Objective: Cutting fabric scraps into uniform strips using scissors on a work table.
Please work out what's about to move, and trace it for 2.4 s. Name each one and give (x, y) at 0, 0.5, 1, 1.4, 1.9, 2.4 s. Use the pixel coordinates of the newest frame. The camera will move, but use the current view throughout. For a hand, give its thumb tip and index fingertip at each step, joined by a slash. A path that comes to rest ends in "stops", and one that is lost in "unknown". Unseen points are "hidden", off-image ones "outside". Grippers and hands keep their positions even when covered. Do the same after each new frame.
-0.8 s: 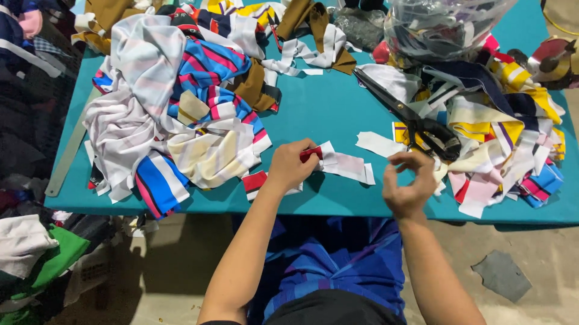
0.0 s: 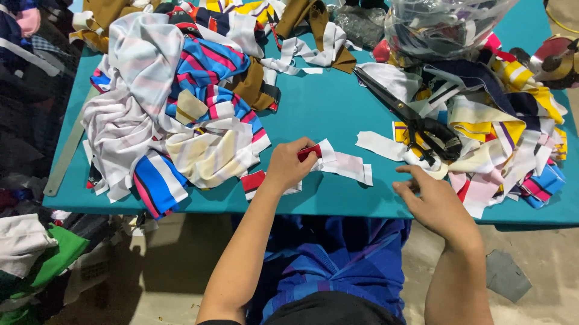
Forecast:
white and red fabric strip: (337, 162) (338, 162) (336, 158) (330, 150) (340, 144) (312, 147)
left hand: (314, 154)/(317, 152) (314, 154)/(318, 152) (304, 148)/(315, 145) (305, 144)/(311, 143) (310, 150)/(312, 150) (363, 153)/(362, 150)
right hand: (395, 183)/(391, 169) (366, 151)/(378, 163) (359, 160)/(361, 146) (360, 147)/(362, 142) (376, 140)/(374, 141) (371, 146)/(371, 141)

